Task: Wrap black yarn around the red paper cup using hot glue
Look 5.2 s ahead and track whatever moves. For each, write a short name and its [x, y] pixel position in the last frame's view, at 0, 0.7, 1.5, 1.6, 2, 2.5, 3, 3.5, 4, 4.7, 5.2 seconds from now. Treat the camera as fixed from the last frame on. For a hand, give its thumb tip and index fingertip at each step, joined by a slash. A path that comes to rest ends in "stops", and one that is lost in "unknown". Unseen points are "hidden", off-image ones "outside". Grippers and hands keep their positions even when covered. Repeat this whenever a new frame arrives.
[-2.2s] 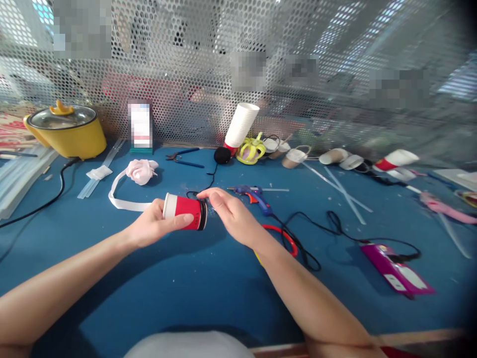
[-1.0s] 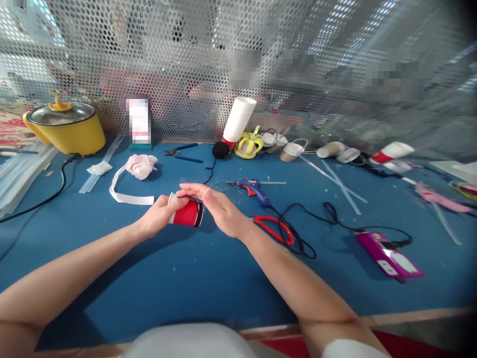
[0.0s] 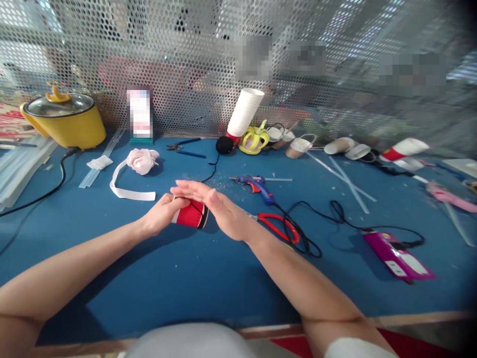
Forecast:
red paper cup: [191, 214] [191, 212] [188, 206] [186, 203] [187, 202] [186, 205] stops
blue hot glue gun: [256, 184] [256, 184] [256, 184] [254, 184] [249, 175] [237, 196] [231, 209] [230, 212] [231, 211] [229, 204] [231, 210]
black yarn: [203, 207] [202, 197] [199, 188] stops
left hand: [191, 201]/[190, 210] [195, 204]/[185, 217] [192, 196]/[183, 211] [190, 194]/[180, 210] [190, 197]/[174, 211] [190, 197]/[178, 211] [189, 196]/[176, 209] [188, 195]/[175, 208] [190, 198]/[173, 210] stops
right hand: [212, 189]/[175, 183] [205, 180]/[199, 204] [251, 172]/[254, 181] [257, 185]/[260, 189] [252, 188]/[253, 179] [229, 213]/[227, 212] [227, 221]/[233, 230] [226, 226]/[228, 231] [227, 223]/[231, 232] [226, 218]/[225, 221] [228, 222]/[232, 233]

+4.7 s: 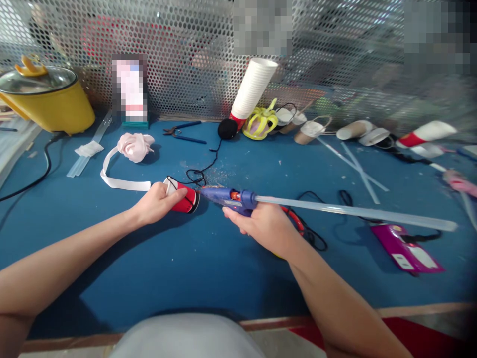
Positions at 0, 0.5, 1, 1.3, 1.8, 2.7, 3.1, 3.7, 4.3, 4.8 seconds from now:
blue hot glue gun: [231, 198] [233, 204] [234, 205] [232, 210] [234, 208] [229, 197] [232, 200] [233, 209] [234, 202] [229, 196]
right hand: [226, 210]/[226, 213] [229, 215]/[233, 226] [230, 215]/[227, 218] [229, 220]/[228, 224] [232, 220]/[229, 225] [224, 208]/[229, 215] [227, 211]/[229, 217] [231, 223]/[227, 228] [228, 214]/[233, 222] [223, 208]/[225, 214]

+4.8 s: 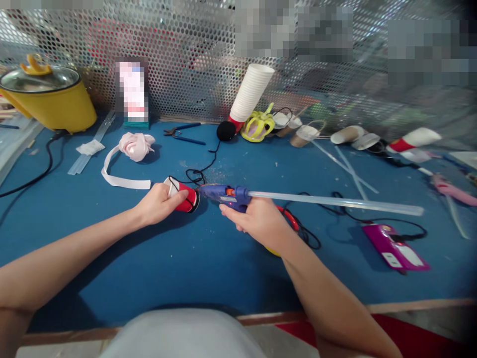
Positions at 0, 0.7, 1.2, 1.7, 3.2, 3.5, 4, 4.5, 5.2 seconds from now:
red paper cup: [183, 196] [182, 196] [181, 192] [181, 189] [189, 204] [190, 204] [191, 205] [190, 203] [185, 194]
blue hot glue gun: [227, 195] [231, 206] [263, 169] [254, 171] [273, 179] stops
black yarn: [195, 176] [195, 177] [195, 177] [196, 176] [205, 179] [205, 179] [201, 181] [198, 181] [205, 180]
left hand: [188, 191]/[173, 205] [186, 189]/[174, 203] [184, 184]/[169, 199] [183, 182]/[168, 198] [194, 195]/[184, 212] [194, 199]/[183, 215] [194, 200]/[175, 217] [192, 200]/[175, 218] [184, 186]/[178, 208]
right hand: [221, 206]/[224, 211] [229, 220]/[227, 225] [256, 180]/[260, 182] [254, 169]/[265, 179] [208, 173]/[205, 169] [207, 175]/[204, 173] [204, 180]/[200, 178] [201, 184]/[197, 182] [209, 177]/[212, 191]

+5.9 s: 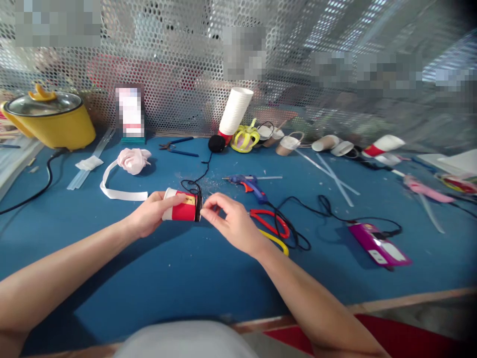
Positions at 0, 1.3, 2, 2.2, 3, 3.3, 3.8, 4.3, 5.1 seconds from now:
blue hot glue gun: [248, 184] hidden [227, 210] [226, 214] [224, 216] [224, 218] [225, 216] [225, 211] [225, 209]
black yarn: [198, 202] [192, 188] stops
left hand: [189, 195]/[190, 203] [189, 199]/[179, 214] [186, 199]/[170, 214] stops

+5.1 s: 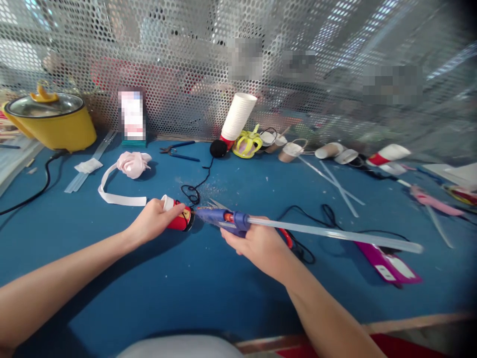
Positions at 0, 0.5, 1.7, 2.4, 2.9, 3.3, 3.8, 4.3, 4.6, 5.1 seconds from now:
red paper cup: [177, 215] [178, 215] [178, 217] [178, 217] [179, 216] [181, 215] [184, 215] [180, 217] [184, 221] [185, 223]
blue hot glue gun: [225, 219] [225, 218] [225, 231] [225, 217] [231, 206] [248, 180] [250, 191] stops
black yarn: [191, 194] [191, 195] [191, 194] [191, 194] [191, 192] [192, 194] [192, 194] [190, 198] [201, 196] [202, 199]
left hand: [186, 206]/[169, 221] [186, 208]/[170, 224] [185, 206]/[168, 222] [186, 208]/[167, 223] [186, 208]/[170, 224] [188, 208]/[171, 225] [189, 214]/[169, 229] [191, 223]/[172, 238] [191, 210]/[185, 226] [193, 212]/[190, 227]
right hand: [226, 226]/[226, 233] [224, 227]/[225, 237] [230, 237]/[226, 243] [222, 228]/[225, 235] [223, 217]/[227, 219] [248, 180]/[248, 193] [205, 193]/[204, 203] [189, 210]/[191, 213] [203, 195]/[205, 190] [203, 191]/[202, 188]

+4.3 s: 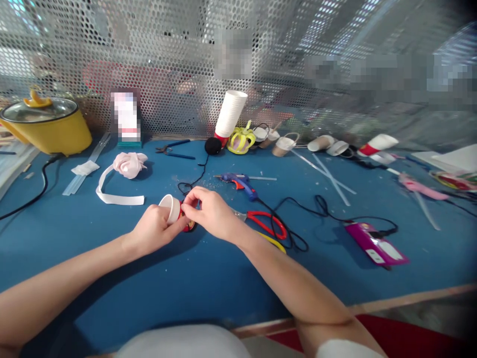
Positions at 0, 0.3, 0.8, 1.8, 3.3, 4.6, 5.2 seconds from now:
blue hot glue gun: [239, 182] [239, 182] [239, 182] [239, 182] [239, 182] [242, 172] [223, 214]
black yarn: [186, 194] [196, 191] [198, 194] [193, 194] [199, 203] [195, 197] [194, 195]
left hand: [188, 217]/[171, 233] [187, 205]/[183, 221] [189, 207]/[187, 221] [186, 214]/[175, 234] [188, 209]/[193, 214] [186, 206]/[171, 220] [185, 202]/[177, 216]
right hand: [185, 205]/[187, 208] [198, 189]/[200, 185] [198, 186]/[196, 183] [195, 196]/[192, 193] [198, 211]/[204, 216] [242, 181]/[246, 174] [220, 224]/[221, 230]

